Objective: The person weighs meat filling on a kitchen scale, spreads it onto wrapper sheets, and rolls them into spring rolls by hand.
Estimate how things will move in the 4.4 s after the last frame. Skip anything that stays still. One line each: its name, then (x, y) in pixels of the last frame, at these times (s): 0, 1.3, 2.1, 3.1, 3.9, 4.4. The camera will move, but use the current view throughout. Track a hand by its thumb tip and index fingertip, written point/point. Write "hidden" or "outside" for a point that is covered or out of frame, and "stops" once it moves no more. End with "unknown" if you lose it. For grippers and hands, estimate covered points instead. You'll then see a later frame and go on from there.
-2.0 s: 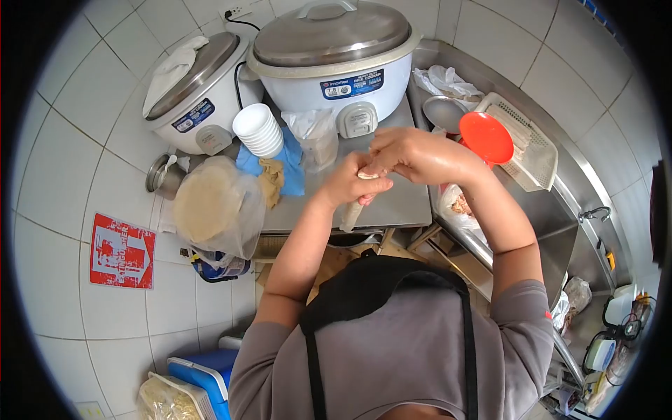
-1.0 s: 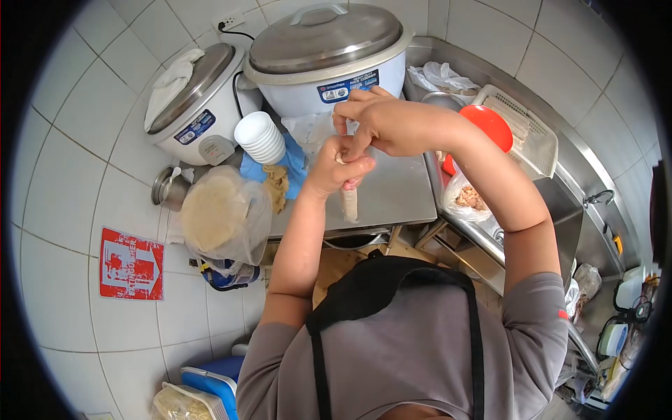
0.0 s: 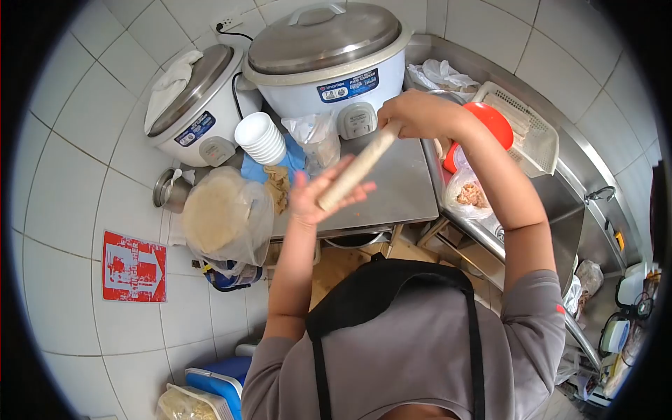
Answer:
rolled spring roll: (359, 167) (354, 208) (346, 189) (369, 194) (383, 190) (390, 197)
left hand: (295, 171)/(355, 156) (388, 189)/(381, 191) (353, 144)/(350, 148) (332, 179)/(342, 175) (358, 206)/(357, 200) (356, 203)/(354, 198)
right hand: (403, 135)/(386, 126) (379, 176)/(358, 179) (348, 157)/(348, 149) (390, 197)/(387, 182) (427, 111)/(443, 101) (365, 207)/(364, 196)

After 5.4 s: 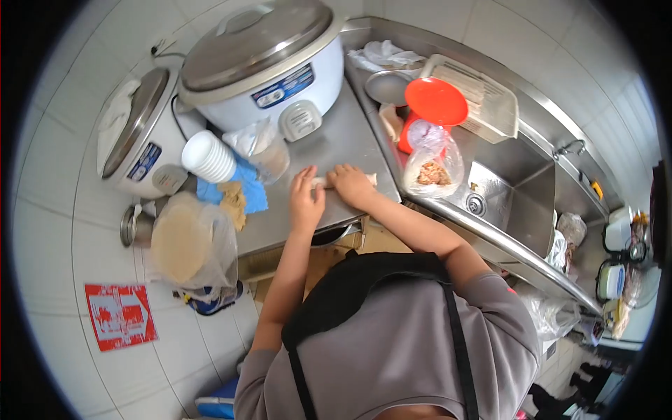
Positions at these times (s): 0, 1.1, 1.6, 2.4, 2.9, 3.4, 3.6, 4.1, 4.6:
rolled spring roll: (344, 182) (461, 88) hidden hidden hidden hidden hidden hidden hidden
round thin wrapper sheet: hidden hidden hidden (175, 241) (174, 203) (300, 174) (334, 140) (341, 185) (339, 185)
cream wrapper sheet: (180, 239) (180, 239) (180, 239) (177, 240) (182, 184) (318, 167) (346, 135) (343, 184) (338, 185)
left hand: (319, 184)/(315, 167) (271, 255)/(267, 247) (189, 271)/(182, 266) (151, 271)/(155, 269) (133, 191)/(137, 183) (252, 130)/(258, 129) (281, 111)/(286, 110) (305, 188)/(295, 175) (364, 178)/(364, 172)
right hand: (337, 189)/(334, 178) (451, 91)/(450, 88) (498, 53)/(495, 49) (383, 75)/(374, 70) (198, 216)/(179, 191) (323, 136)/(323, 137) (357, 129)/(356, 127) (384, 162)/(384, 156) (380, 168)/(386, 164)

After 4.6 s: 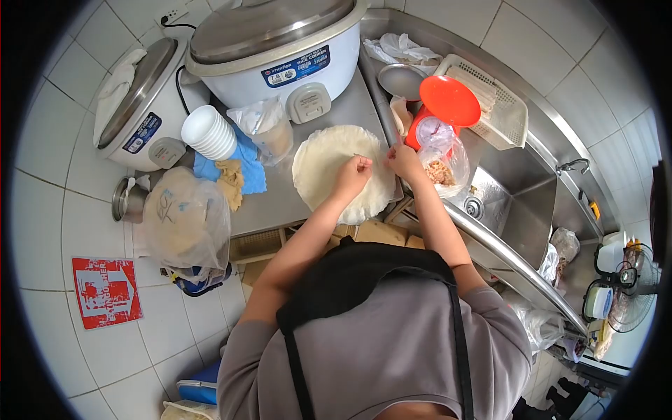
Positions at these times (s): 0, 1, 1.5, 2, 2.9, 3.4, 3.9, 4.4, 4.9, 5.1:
round thin wrapper sheet: (342, 173) (348, 179) (348, 181) (347, 182) (345, 185) (344, 184) (344, 183) (356, 177) (348, 135) (356, 130)
cream wrapper sheet: (340, 173) (345, 177) (343, 179) (343, 180) (339, 184) (337, 183) (336, 182) (335, 185) (314, 155) (284, 159)
left hand: (369, 169)/(369, 163) (351, 147)/(353, 147) (348, 146)/(352, 148) (342, 146)/(347, 147) (343, 154)/(344, 155) (344, 156)/(345, 155) (336, 154)/(339, 156) (337, 157)/(339, 160) (288, 164)/(298, 153) (238, 184)/(245, 166)
right hand: (385, 161)/(392, 157) (362, 154)/(359, 148) (359, 151)/(360, 142) (357, 153)/(359, 152) (352, 151)/(349, 154) (348, 149)/(346, 153) (349, 146)/(347, 151) (349, 150)/(351, 146) (376, 130)/(371, 124) (399, 120)/(395, 115)

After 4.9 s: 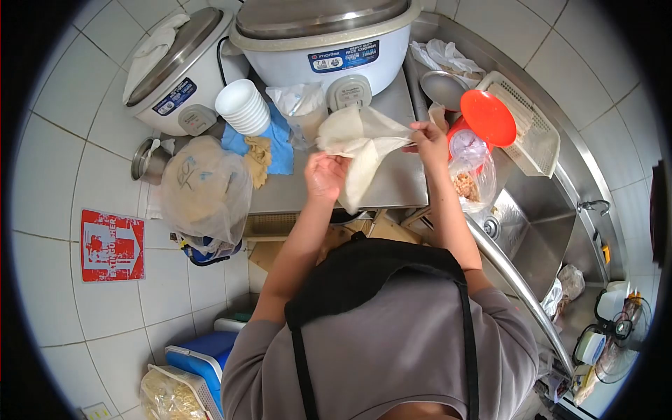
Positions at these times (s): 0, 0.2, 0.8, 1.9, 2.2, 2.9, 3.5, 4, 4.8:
round thin wrapper sheet: (384, 133) (393, 130) (407, 167) (407, 167) (428, 209) (373, 226) (367, 172) (381, 153) (381, 153)
cream wrapper sheet: (350, 147) (319, 146) (166, 193) (194, 177) (194, 177) (194, 177) (194, 177) (184, 181) (289, 135)
left hand: (321, 151)/(333, 142) (267, 163)/(277, 146) (123, 177)/(128, 169) (382, 170)/(374, 157) (267, 181)/(275, 179) (276, 179)/(253, 175) (334, 174)/(333, 163) (197, 172)/(190, 164) (251, 131)/(266, 106)
right hand: (413, 133)/(410, 126) (437, 127)/(434, 122) (439, 150)/(441, 141) (429, 137)/(433, 127) (537, 227)/(549, 213) (504, 156)/(503, 148) (404, 164)/(403, 154) (410, 144)/(410, 130) (331, 171)/(343, 108)

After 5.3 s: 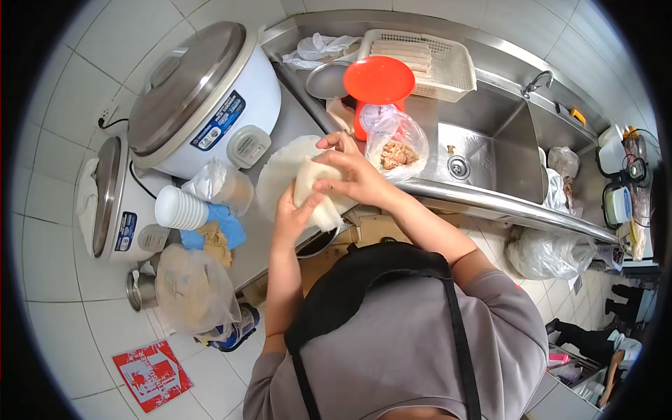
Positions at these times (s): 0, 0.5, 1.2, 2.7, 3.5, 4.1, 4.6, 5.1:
cream wrapper sheet: (317, 192) (329, 108) (329, 107) (401, 68) hidden hidden hidden hidden
folded wrapper scraps: (340, 112) (340, 112) (334, 114) (404, 74) hidden hidden hidden hidden
clear plastic bag of meat filling: (398, 149) (398, 149) (398, 149) (398, 149) (397, 151) (392, 154) (412, 141) (399, 143)
left hand: (316, 192)/(311, 173) (277, 201)/(274, 197) (249, 242)/(248, 237) (278, 208)/(279, 203) (381, 167)/(365, 159) (381, 174)/(375, 166) (390, 162)/(386, 158) (387, 157)/(379, 152)
right hand: (319, 186)/(315, 163) (333, 120)/(333, 117) (332, 118)/(331, 106) (393, 82)/(400, 69) (394, 167)/(394, 155) (386, 177)/(390, 168) (410, 164)/(408, 157) (416, 155)/(404, 142)

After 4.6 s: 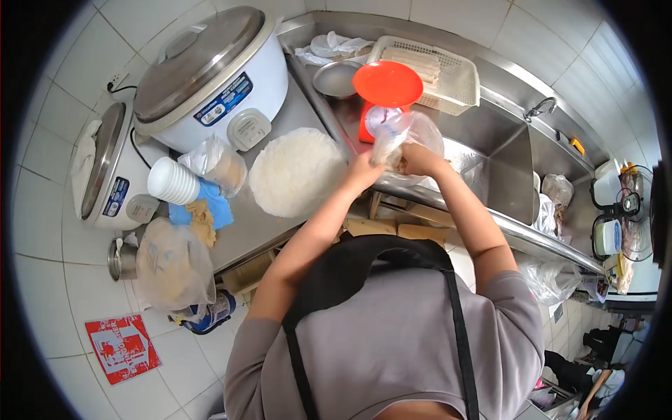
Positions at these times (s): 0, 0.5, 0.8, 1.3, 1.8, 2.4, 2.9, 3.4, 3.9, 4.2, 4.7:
clear plastic bag of meat filling: (408, 145) (395, 145) (404, 154) (403, 156) (403, 156) (402, 157) (405, 154) (397, 150) (407, 148) stops
handful of meat filling: hidden (406, 152) (402, 81) (388, 83) stops
left hand: (384, 162)/(381, 158) (382, 158)/(376, 152) (388, 169)/(376, 145) (324, 183)/(319, 166) (276, 208)/(274, 199) (329, 177)/(323, 164) (390, 161)/(382, 149) (383, 143)/(387, 142) (389, 153)/(386, 127) (393, 159)/(390, 151) (395, 151)/(396, 149)
right hand: (404, 168)/(403, 160) (411, 158)/(401, 144) (401, 89)/(396, 75) (384, 77)/(378, 68) (390, 59)/(376, 50) (400, 164)/(392, 162) (400, 164)/(396, 162) (409, 153)/(402, 149) (397, 165)/(402, 144) (403, 163)/(404, 153) (403, 156)/(403, 147)

